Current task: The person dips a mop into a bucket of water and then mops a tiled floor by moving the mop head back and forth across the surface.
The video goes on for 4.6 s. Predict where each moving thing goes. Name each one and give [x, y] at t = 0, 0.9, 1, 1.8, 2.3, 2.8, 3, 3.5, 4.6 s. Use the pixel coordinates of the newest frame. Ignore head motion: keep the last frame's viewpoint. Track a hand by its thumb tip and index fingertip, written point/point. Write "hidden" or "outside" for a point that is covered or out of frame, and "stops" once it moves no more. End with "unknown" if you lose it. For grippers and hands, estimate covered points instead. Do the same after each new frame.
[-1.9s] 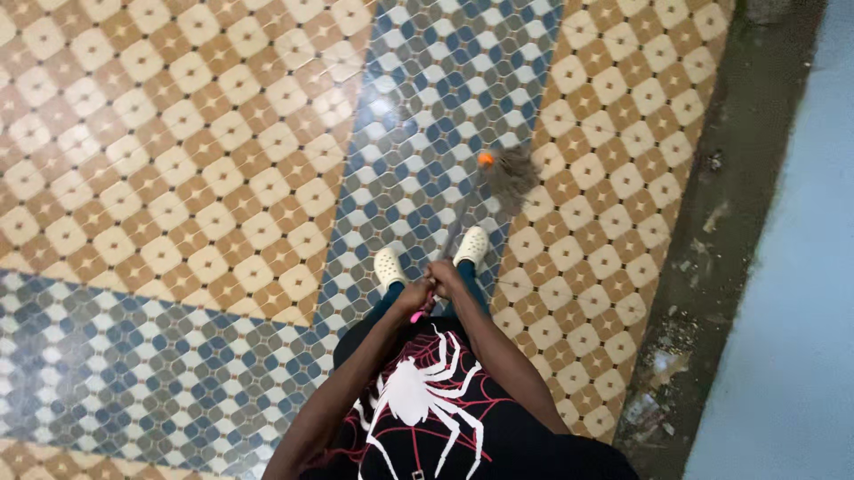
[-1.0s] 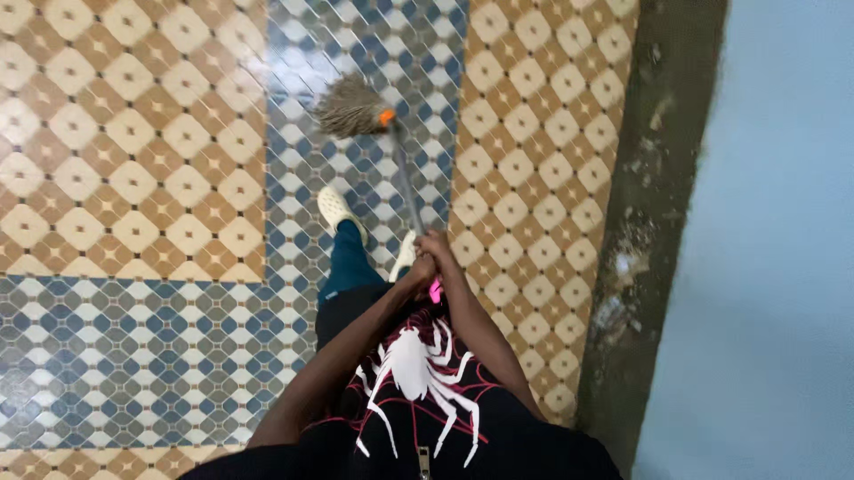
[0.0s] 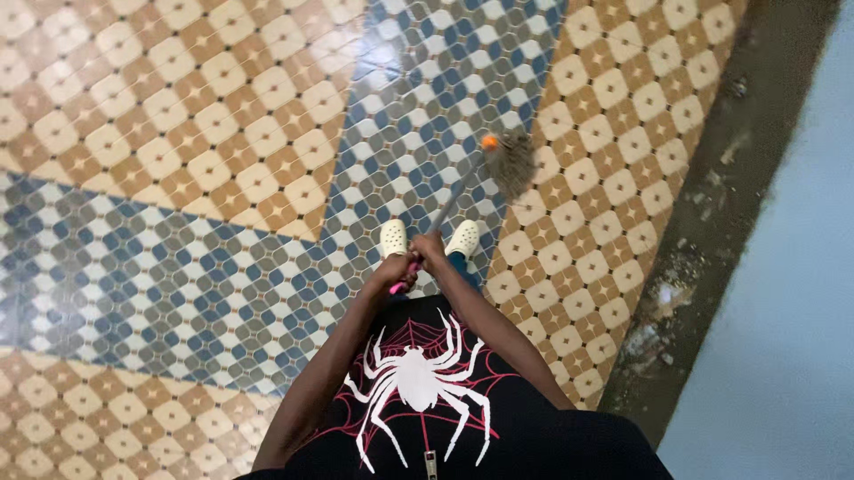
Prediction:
string mop with grey and pink handle: [455, 196] [474, 256] [500, 274] [467, 303] [363, 316] [425, 344] [469, 370] [515, 428] [304, 383]
left hand: [417, 250]/[418, 265] [503, 319]/[506, 327] [525, 339]/[524, 345] [434, 345]/[432, 361] [380, 376]/[388, 389] [456, 403]/[463, 417] [488, 429]/[490, 444] [503, 471]/outside [330, 441]/[340, 453]
right hand: [411, 238]/[413, 240] [468, 305]/[469, 302] [492, 317]/[492, 309] [429, 332]/[430, 331] [363, 362]/[367, 355] [426, 387]/[424, 391] [461, 406]/[461, 407] [492, 438]/[487, 445] [312, 424]/[318, 428]

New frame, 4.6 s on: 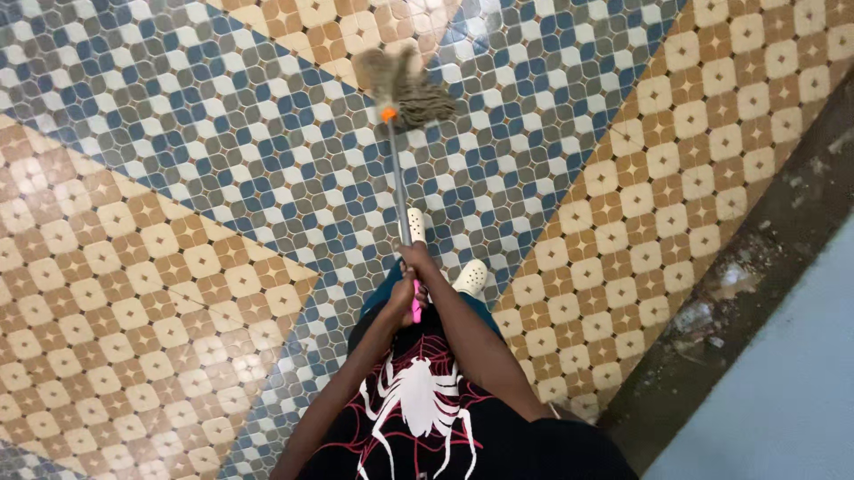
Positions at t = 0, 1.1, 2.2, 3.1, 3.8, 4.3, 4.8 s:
string mop with grey and pink handle: [399, 193] [584, 332] [372, 279] [512, 394] [484, 398] [353, 354] [365, 376]
left hand: [411, 264]/[419, 279] [551, 386]/[546, 397] [363, 342]/[367, 354] [505, 448]/[501, 461] [443, 428]/[438, 442] [349, 416]/[353, 428] [387, 431]/[398, 444]
right hand: [394, 243]/[398, 250] [557, 355]/[547, 357] [351, 315]/[366, 300] [493, 414]/[492, 413] [429, 405]/[429, 410] [333, 400]/[334, 401] [371, 420]/[372, 421]

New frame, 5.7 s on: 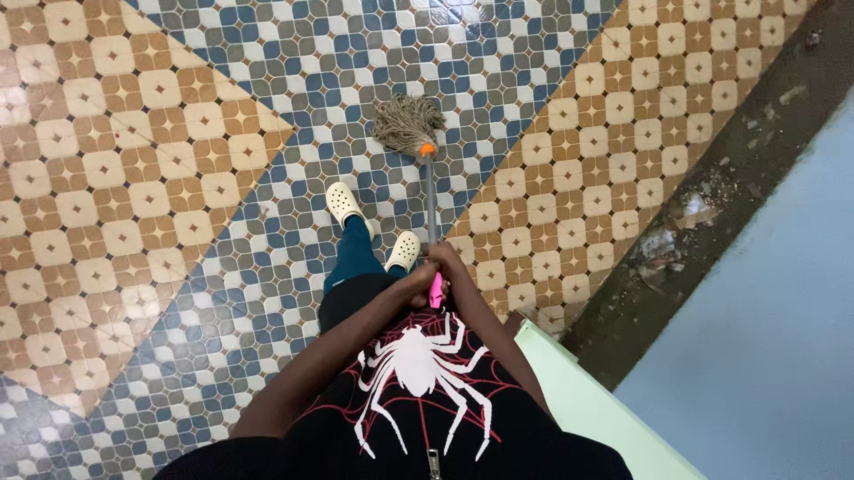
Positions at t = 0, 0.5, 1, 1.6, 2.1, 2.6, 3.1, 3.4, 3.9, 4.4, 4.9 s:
string mop with grey and pink handle: [431, 207] [410, 186] [350, 134] [245, 19] outside outside outside outside outside outside outside
left hand: [442, 261]/[451, 275] [415, 235]/[420, 244] [341, 172]/[347, 178] [201, 48]/[213, 60] outside outside outside outside outside outside outside
right hand: [420, 255]/[422, 259] [395, 215]/[399, 226] [353, 137]/[355, 148] [275, 52]/[279, 58] outside outside outside outside outside outside outside

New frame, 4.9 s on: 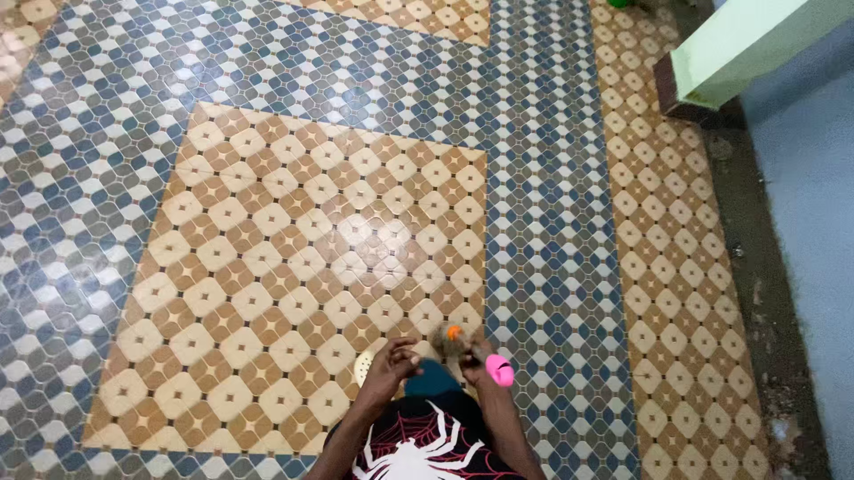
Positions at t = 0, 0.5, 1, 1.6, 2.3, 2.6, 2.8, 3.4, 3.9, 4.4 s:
string mop with grey and pink handle: [474, 347] [422, 201] [385, 87] outside outside outside outside outside outside outside
left hand: [410, 357]/[411, 349] [350, 197]/[358, 210] [280, 49]/[319, 49] outside outside outside outside outside outside outside
right hand: [469, 337]/[469, 336] [424, 191]/[420, 193] [384, 77]/[382, 79] outside outside outside outside outside outside outside

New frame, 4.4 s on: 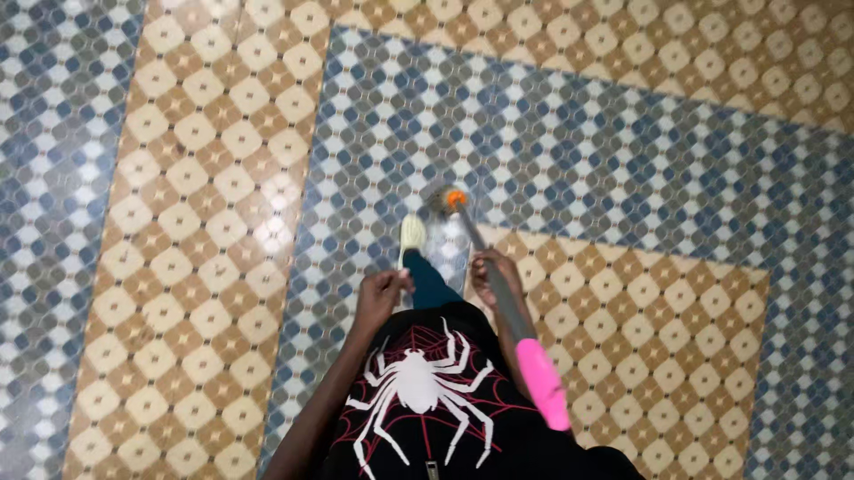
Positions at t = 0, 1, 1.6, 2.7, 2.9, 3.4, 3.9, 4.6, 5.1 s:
string mop with grey and pink handle: [486, 264] outside outside outside outside outside outside outside outside
left hand: [406, 284]/[410, 277] outside outside outside outside outside outside outside outside
right hand: [487, 253]/[484, 259] outside outside outside outside outside outside outside outside

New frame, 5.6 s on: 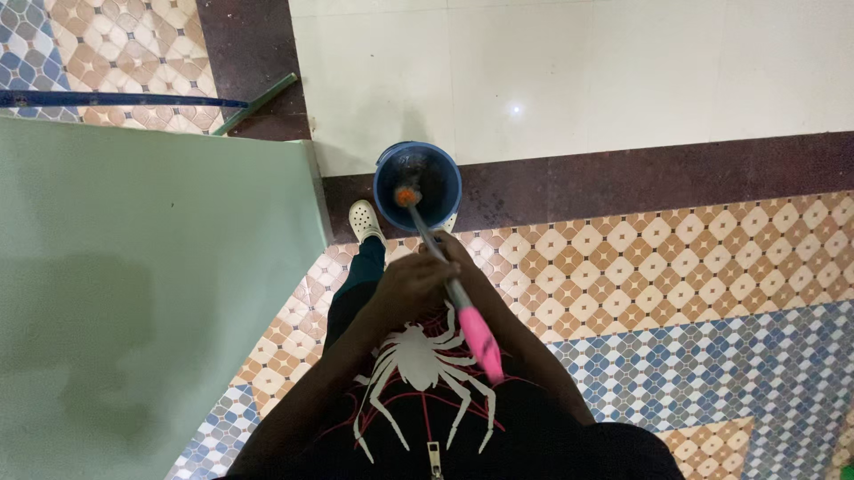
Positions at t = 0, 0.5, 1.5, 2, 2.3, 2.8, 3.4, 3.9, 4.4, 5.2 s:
string mop with grey and pink handle: [434, 249] [439, 286] [441, 285] [438, 285] [429, 255] [416, 237] [430, 283] [431, 295] [437, 294] [444, 286]
left hand: [452, 287]/[458, 273] [490, 383]/[461, 363] [489, 369]/[465, 380] [491, 367]/[468, 375] [463, 298]/[458, 290] [446, 274]/[430, 270] [490, 360]/[467, 373] [485, 389]/[458, 396] [495, 398]/[474, 406] [502, 399]/[483, 404]
right hand: [427, 235]/[425, 242] [423, 253]/[424, 258] [427, 251]/[432, 254] [425, 252]/[423, 255] [420, 247]/[418, 249] [418, 260]/[417, 261] [422, 241]/[416, 252] [415, 252]/[416, 256] [420, 249]/[423, 253] [429, 247]/[430, 252]

